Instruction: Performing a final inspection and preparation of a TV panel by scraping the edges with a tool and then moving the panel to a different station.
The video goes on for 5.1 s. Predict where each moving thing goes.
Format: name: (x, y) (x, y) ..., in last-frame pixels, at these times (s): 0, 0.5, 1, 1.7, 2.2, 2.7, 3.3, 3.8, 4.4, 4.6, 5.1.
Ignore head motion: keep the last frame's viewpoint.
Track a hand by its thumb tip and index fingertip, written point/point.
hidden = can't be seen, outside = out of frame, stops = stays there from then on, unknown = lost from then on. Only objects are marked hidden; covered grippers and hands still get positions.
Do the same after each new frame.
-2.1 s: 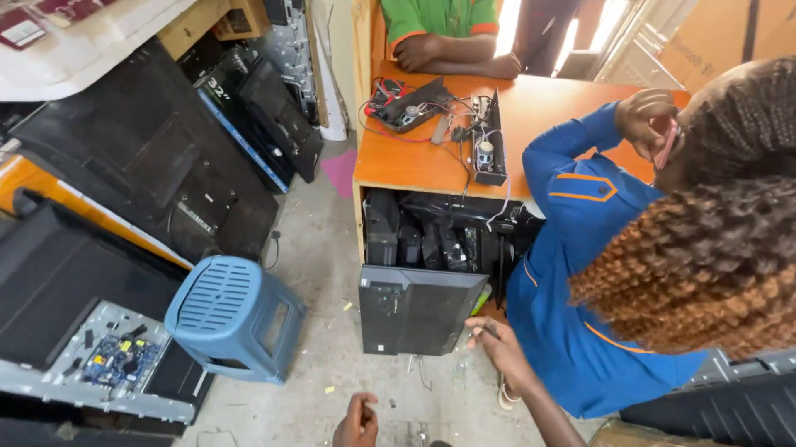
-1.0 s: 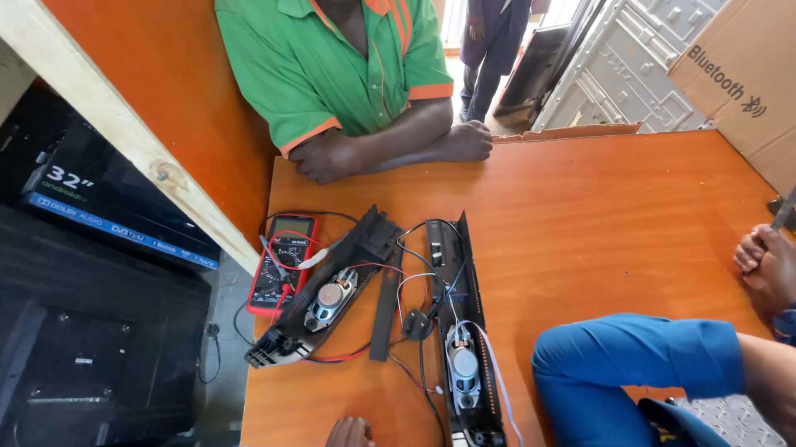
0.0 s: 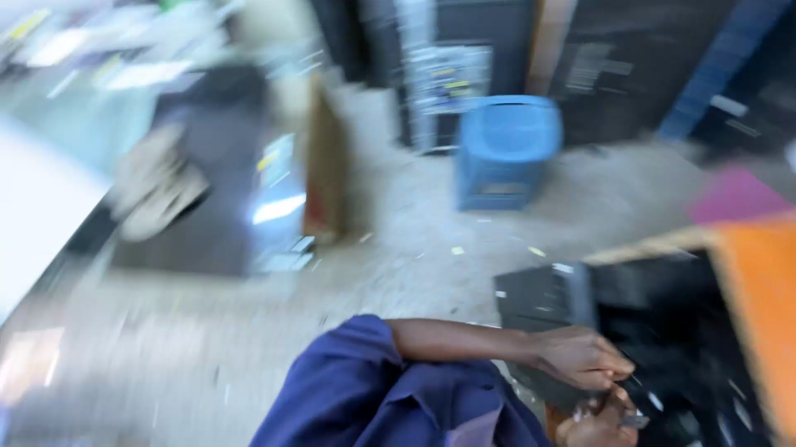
thin metal cutter blade: (634, 421) (235, 385) (119, 324) (30, 297) (73, 255) (114, 235) (74, 264) (86, 269) (95, 270) stops
white TV panel with black frame: (31, 211) (31, 211) (31, 211) (31, 211) (31, 211) (155, 234) (131, 277) (218, 310) (229, 325) stops
left hand: (606, 379)/(602, 376) (234, 412)/(237, 416) (140, 352)/(153, 352) (40, 333)/(59, 332) (11, 349)/(34, 351) (45, 298)/(64, 297) (15, 320)/(32, 312) (73, 296)/(87, 296) (82, 291)/(90, 297) stops
right hand: (613, 391)/(600, 393) (222, 379)/(223, 389) (111, 310)/(118, 333) (21, 306)/(34, 310) (72, 257)/(83, 263) (108, 232)/(122, 236) (66, 263)/(84, 271) (83, 281)/(95, 280) (92, 282)/(103, 283) stops

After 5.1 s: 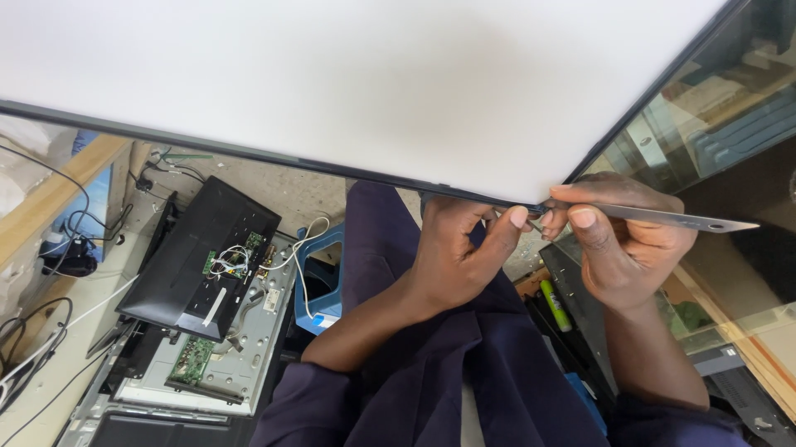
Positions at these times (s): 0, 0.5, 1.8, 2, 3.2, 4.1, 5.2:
thin metal cutter blade: (652, 216) (651, 216) (650, 224) (648, 227) (646, 225) (648, 225) (643, 232)
left hand: (522, 211)/(515, 237) (520, 210)/(526, 228) (521, 208)/(514, 240) (519, 208)/(500, 245) (519, 208)/(508, 240) (520, 208)/(515, 237) (519, 207)/(505, 241)
right hand: (576, 210)/(561, 188) (575, 209)/(560, 189) (577, 214)/(558, 196) (574, 219)/(558, 200) (577, 222)/(563, 200) (579, 220)/(563, 199) (571, 221)/(556, 209)

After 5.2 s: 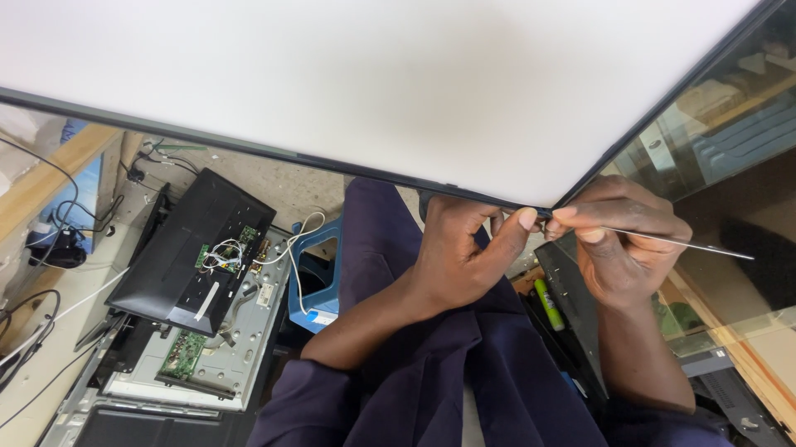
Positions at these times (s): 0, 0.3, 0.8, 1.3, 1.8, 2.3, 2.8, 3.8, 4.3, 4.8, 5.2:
thin metal cutter blade: (654, 237) (651, 237) (653, 226) (723, 264) (581, 280) (581, 275) (590, 278) (617, 207) (579, 197) (579, 191) (570, 179)
white TV panel with black frame: (408, 75) (409, 73) (408, 70) (409, 67) (417, 64) (415, 57) (419, 56) (414, 53) (409, 48) (403, 46) (405, 42)
left hand: (530, 210)/(513, 244) (533, 213)/(533, 235) (536, 214)/(532, 230) (536, 215)/(537, 224) (518, 209)/(499, 234) (515, 212)/(488, 243) (514, 211)/(521, 229) (510, 213)/(516, 222) (508, 215)/(519, 217) (503, 210)/(507, 232) (501, 203)/(501, 226)
right hand: (580, 224)/(565, 211) (577, 226)/(563, 209) (583, 224)/(564, 203) (645, 247)/(595, 227) (561, 236)/(568, 232) (549, 207)/(564, 219) (552, 219)/(560, 219) (550, 202)/(556, 186) (531, 208)/(535, 192) (537, 211)/(536, 193) (530, 202)/(530, 189)

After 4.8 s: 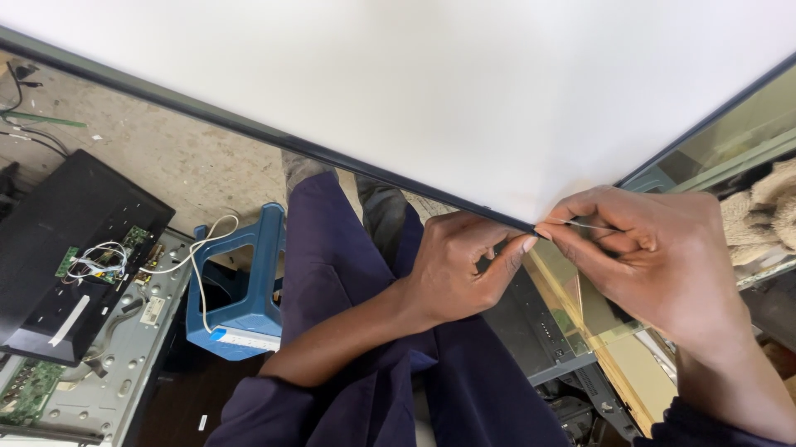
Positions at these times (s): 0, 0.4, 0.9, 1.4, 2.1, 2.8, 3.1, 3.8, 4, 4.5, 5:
thin metal cutter blade: (590, 226) (587, 216) (587, 221) (590, 217) (588, 219) (589, 221) (652, 218) (657, 226) (660, 208) (638, 214) (637, 212)
white TV panel with black frame: (448, 75) (452, 72) (453, 69) (454, 68) (454, 69) (458, 69) (463, 68) (485, 95) (481, 97) (474, 99) (473, 101)
left hand: (530, 237)/(522, 256) (529, 231)/(519, 251) (529, 231)/(520, 248) (530, 229)/(510, 254) (529, 229)/(506, 257) (530, 232)/(524, 243) (526, 240)/(530, 235) (556, 238)/(526, 256) (553, 238)/(538, 249) (544, 238)/(520, 260) (544, 235)/(519, 258)
right hand: (550, 239)/(551, 224) (548, 232)/(549, 221) (549, 230)/(545, 222) (550, 231)/(545, 215) (550, 230)/(545, 215) (553, 223)/(551, 221) (589, 234)/(587, 227) (603, 229)/(588, 219) (616, 228)/(594, 219) (585, 228)/(582, 229) (582, 226)/(576, 232)

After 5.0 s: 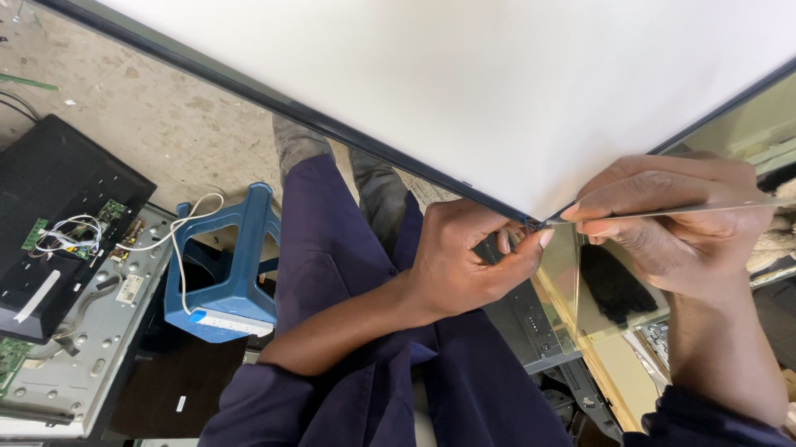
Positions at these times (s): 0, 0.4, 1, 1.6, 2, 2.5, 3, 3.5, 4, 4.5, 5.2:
left hand: (548, 232)/(517, 257) (549, 233)/(521, 254) (549, 232)/(523, 252) (547, 231)/(523, 251) (550, 233)/(522, 255) (549, 230)/(527, 251) (549, 229)/(525, 251) (548, 230)/(529, 248) (549, 230)/(527, 249) (549, 232)/(528, 251) (549, 230)/(533, 247)
right hand: (594, 224)/(586, 231) (600, 222)/(587, 225) (600, 225)/(614, 242) (616, 220)/(591, 219) (604, 218)/(591, 224) (597, 218)/(592, 223) (599, 216)/(597, 229) (610, 216)/(595, 222) (611, 216)/(597, 226) (608, 218)/(593, 223) (616, 218)/(595, 228)

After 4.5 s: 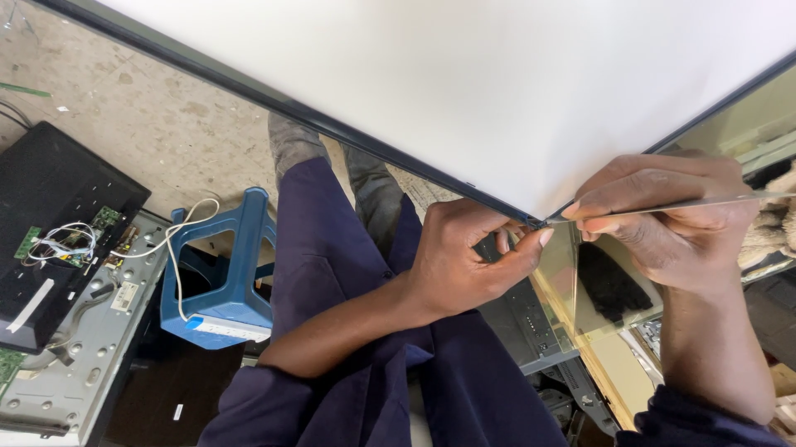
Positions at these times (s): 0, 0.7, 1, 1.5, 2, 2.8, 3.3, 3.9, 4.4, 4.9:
right hand: (603, 217)/(588, 222) (611, 216)/(590, 227) (609, 218)/(587, 221) (611, 221)/(612, 242) (607, 218)/(596, 230) (606, 219)/(595, 228) (603, 218)/(591, 226) (606, 217)/(589, 218) (605, 218)/(586, 225) (597, 222)/(609, 241)

